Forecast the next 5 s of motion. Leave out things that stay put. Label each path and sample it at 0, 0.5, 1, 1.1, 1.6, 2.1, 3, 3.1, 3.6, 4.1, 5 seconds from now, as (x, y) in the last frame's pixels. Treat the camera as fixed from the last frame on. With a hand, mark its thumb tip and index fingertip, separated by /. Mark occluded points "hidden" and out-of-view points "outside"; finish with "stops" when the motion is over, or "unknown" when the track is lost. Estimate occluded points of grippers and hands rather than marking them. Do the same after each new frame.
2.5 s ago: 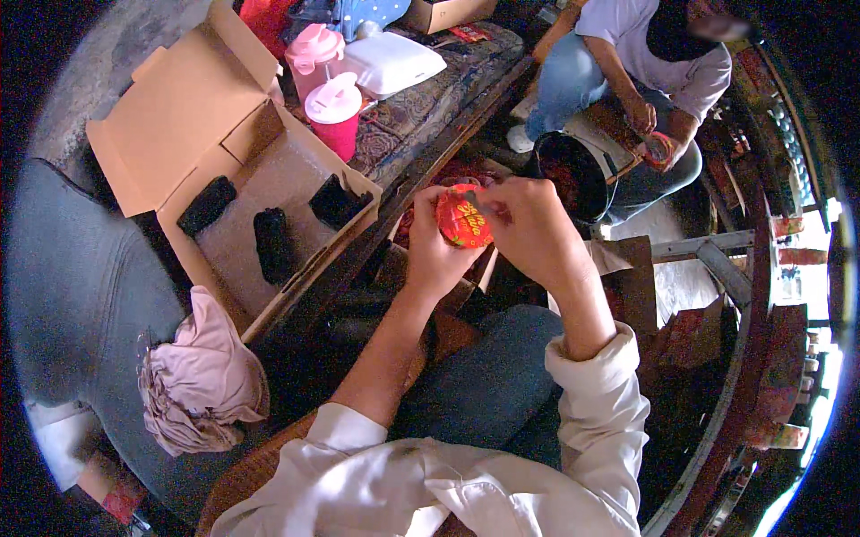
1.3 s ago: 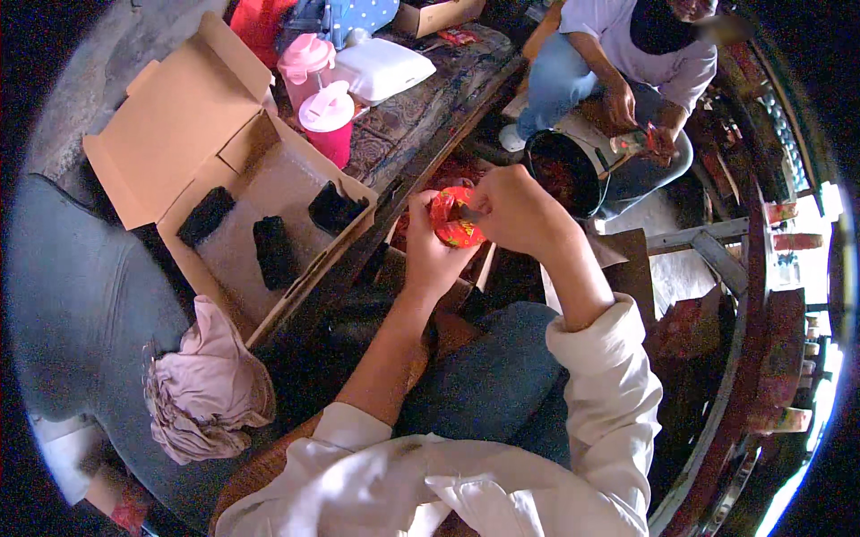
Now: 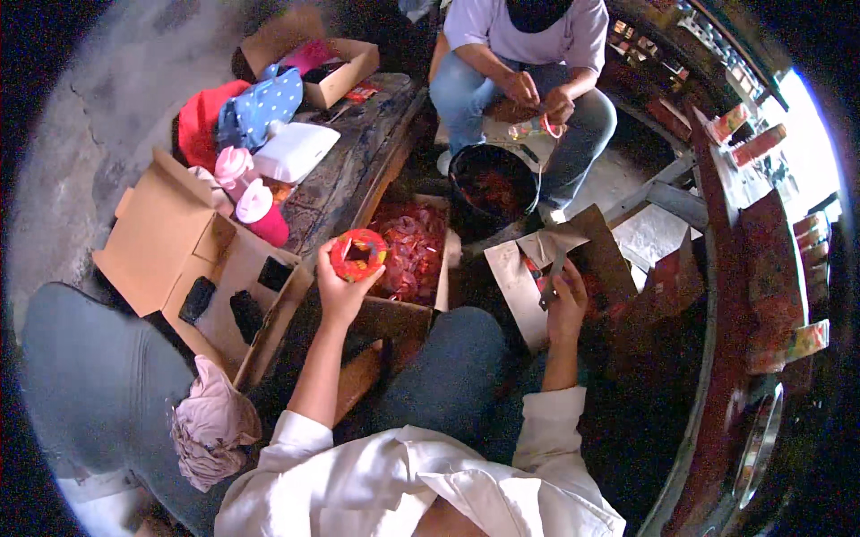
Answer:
plastic drink cup with red foil lid: (357, 255) (447, 193) (465, 196) (464, 197) (476, 204) (472, 206) (473, 201) (488, 203) (470, 203) (495, 209) (363, 272)
flat metal cutter blade: (552, 279) (546, 286) (539, 287) (540, 289) (536, 291) (536, 287) (535, 287) (541, 291) (537, 285) (551, 292) (453, 276)
left hand: (382, 265)/(341, 239) (466, 208)/(439, 177) (470, 205)/(456, 184) (468, 206)/(458, 185) (472, 210)/(465, 191) (466, 201)/(460, 189) (467, 196)/(464, 190) (482, 197)/(478, 192) (465, 214)/(462, 190) (507, 230)/(494, 205) (391, 284)/(355, 256)
right hand: (554, 275)/(561, 260) (553, 283)/(556, 274) (541, 289)/(547, 278) (541, 291)/(547, 280) (535, 294)/(543, 283) (537, 290)/(544, 280) (536, 288)/(542, 278) (544, 292)/(550, 283) (539, 287)/(544, 278) (555, 287)/(563, 278) (463, 288)/(465, 276)

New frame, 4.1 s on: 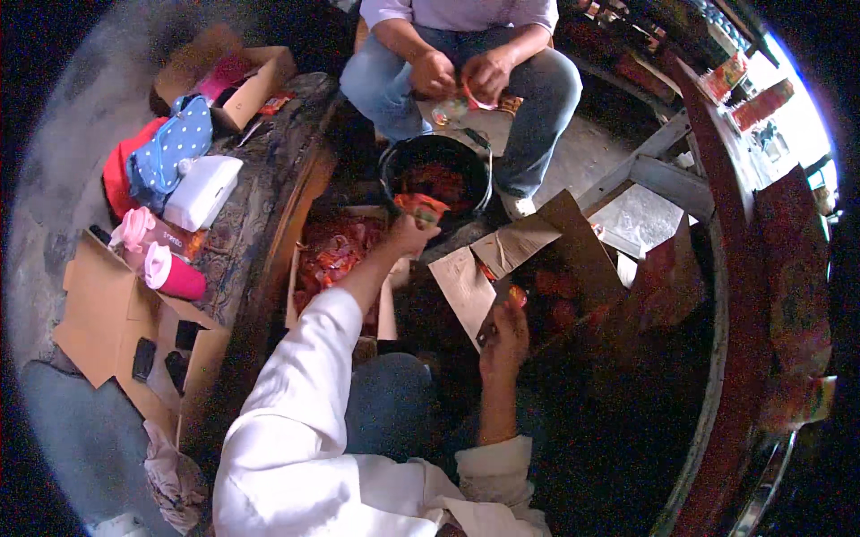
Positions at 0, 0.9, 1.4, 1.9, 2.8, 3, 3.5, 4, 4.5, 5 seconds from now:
plastic drink cup with red foil lid: (422, 209) (227, 351) (234, 359) (244, 356) (247, 348) (245, 348) (251, 346) (261, 349) (242, 340) (243, 311)
flat metal cutter blade: (490, 317) (304, 361) (230, 357) (232, 350) (233, 341) (227, 342) (242, 339) (239, 340) (251, 317) (239, 290)
left hand: (438, 235)/(421, 204) (258, 361)/(214, 335) (262, 362)/(217, 338) (268, 360)/(232, 336) (273, 367)/(237, 321) (271, 363)/(235, 322) (275, 363)/(245, 326) (284, 371)/(255, 323) (265, 364)/(241, 320) (258, 332)/(236, 291)
right hand: (495, 312)/(506, 295) (321, 373)/(313, 363) (255, 376)/(236, 359) (262, 367)/(222, 346) (271, 337)/(223, 320) (263, 344)/(215, 313) (275, 338)/(224, 318) (280, 341)/(230, 318) (271, 323)/(257, 321) (257, 310)/(245, 286)

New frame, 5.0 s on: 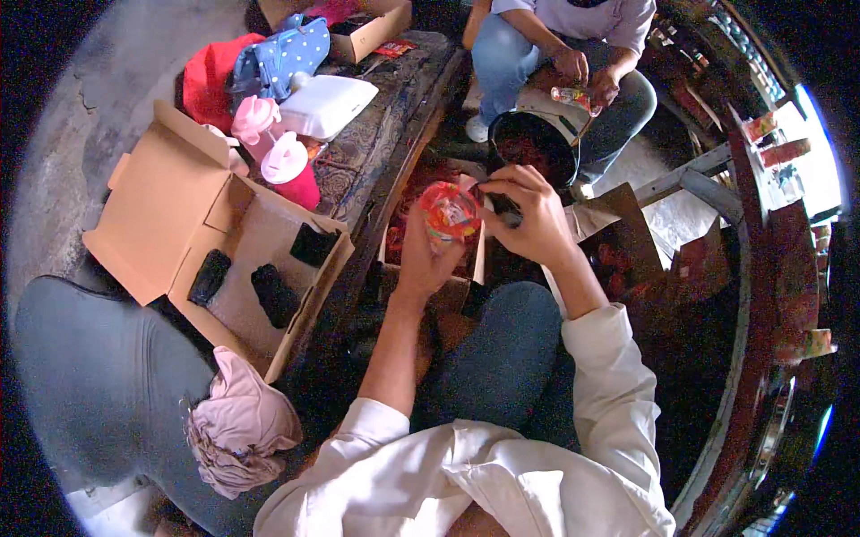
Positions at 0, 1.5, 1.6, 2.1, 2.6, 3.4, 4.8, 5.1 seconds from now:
plastic drink cup with red foil lid: (447, 215) (448, 237) (447, 230) (444, 219) (419, 208) (434, 209) (439, 213) (441, 215)
flat metal cutter blade: (476, 191) hidden hidden hidden hidden (450, 196) (461, 202) (462, 206)
left hand: (461, 235)/(443, 196) (455, 258)/(450, 222) (461, 252)/(453, 218) (464, 238)/(445, 200) (444, 217)/(410, 194) (449, 226)/(420, 196) (456, 233)/(438, 198) (455, 233)/(442, 199)
right hand: (489, 211)/(487, 187) (474, 219)/(475, 211) (487, 207)/(491, 199) (462, 207)/(463, 198) (482, 189)/(484, 180) (469, 212)/(464, 198) (481, 209)/(477, 204) (479, 209)/(479, 202)

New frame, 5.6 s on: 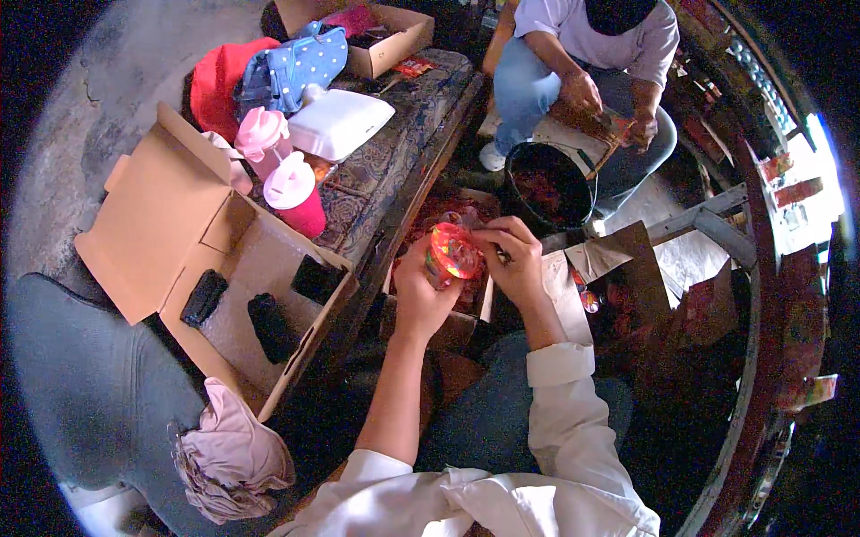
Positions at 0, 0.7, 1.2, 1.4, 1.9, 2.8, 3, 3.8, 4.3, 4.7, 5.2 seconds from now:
plastic drink cup with red foil lid: (451, 255) (449, 262) (442, 267) (444, 267) (443, 271) (451, 276) (447, 266) (447, 261) (445, 259) stops
flat metal cutter blade: (470, 239) (470, 246) (458, 240) (459, 238) (463, 237) (499, 238) hidden hidden hidden (509, 237) (470, 243)
left hand: (464, 271)/(442, 234) (467, 277)/(434, 229) (460, 277)/(436, 252) (463, 278)/(441, 253) (465, 284)/(443, 256) (472, 298)/(454, 256) (471, 284)/(438, 237) (476, 277)/(439, 236) (473, 272)/(436, 234) (464, 269)/(419, 236) (460, 262)/(428, 242)
right hand: (482, 245)/(479, 233) (472, 252)/(476, 245) (462, 256)/(470, 248) (465, 255)/(470, 248) (468, 256)/(470, 249) (481, 236)/(488, 229) (477, 237)/(485, 229) (478, 234)/(482, 230) (476, 232)/(478, 224) (494, 228)/(498, 223) (480, 263)/(477, 249)

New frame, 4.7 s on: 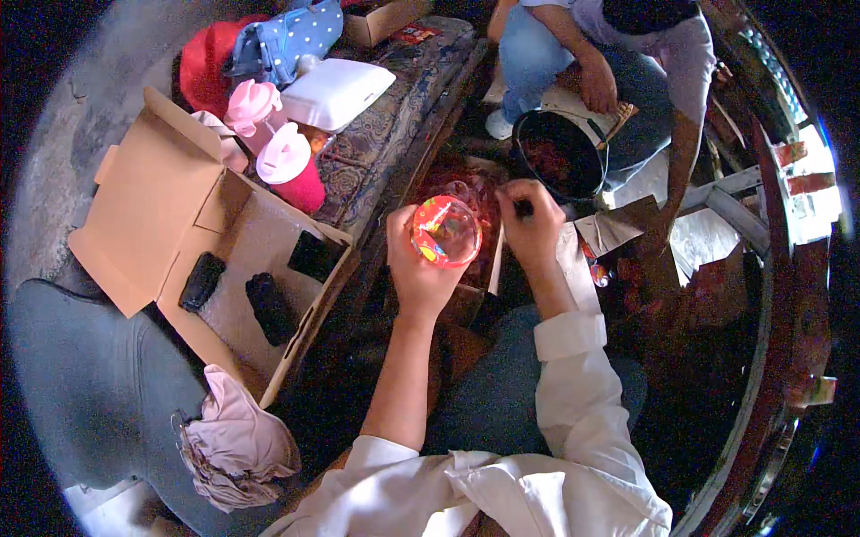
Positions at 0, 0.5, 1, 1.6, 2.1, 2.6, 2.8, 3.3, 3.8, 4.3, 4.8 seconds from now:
flat metal cutter blade: (521, 208) (480, 213) (476, 215) (475, 218) (485, 213) (489, 210) (487, 211) (478, 221) (516, 219) (502, 220) (471, 199)
left hand: (474, 241)/(425, 207) (469, 234)/(435, 212) (470, 237)/(431, 214) (474, 244)/(441, 219) (481, 245)/(444, 210) (481, 246)/(448, 215) (483, 250)/(453, 212) (482, 253)/(463, 216) (477, 243)/(446, 203) (475, 257)/(443, 206) (469, 253)/(433, 207)
right hand: (505, 198)/(509, 193) (490, 236)/(488, 220) (485, 238)/(476, 221) (480, 241)/(476, 228) (496, 224)/(488, 218) (493, 233)/(484, 219) (485, 242)/(482, 222) (489, 225)/(488, 211) (503, 210)/(501, 195) (483, 221)/(486, 208) (475, 223)/(479, 215)

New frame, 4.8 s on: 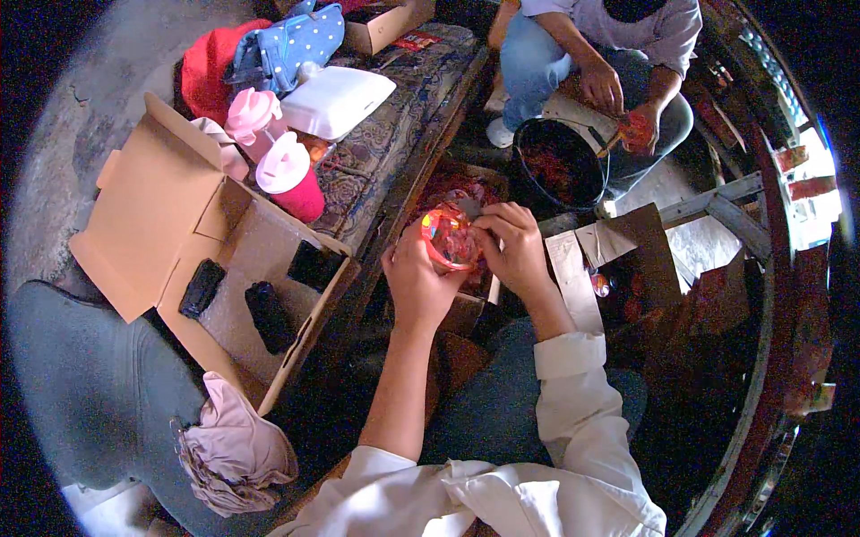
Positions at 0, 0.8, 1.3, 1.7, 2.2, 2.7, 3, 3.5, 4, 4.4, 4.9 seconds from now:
flat metal cutter blade: (470, 209) (478, 199) (517, 233) (479, 235) (474, 228) (481, 212) (481, 206) (470, 220) (463, 223) (462, 227) (479, 224)
left hand: (468, 263)/(432, 217) (471, 267)/(449, 231) (470, 252)/(437, 219) (472, 247)/(440, 217) (475, 249)/(443, 216) (468, 254)/(438, 218) (471, 259)/(441, 218) (478, 266)/(452, 226) (471, 266)/(451, 235) (473, 275)/(451, 239) (472, 267)/(445, 232)
right hand: (474, 233)/(478, 225) (482, 219)/(484, 213) (500, 221)/(500, 215) (499, 245)/(495, 233) (494, 236)/(494, 226) (494, 225)/(486, 211) (485, 227)/(485, 212) (471, 235)/(474, 227) (469, 239)/(476, 231) (471, 243)/(475, 234) (480, 232)/(483, 221)

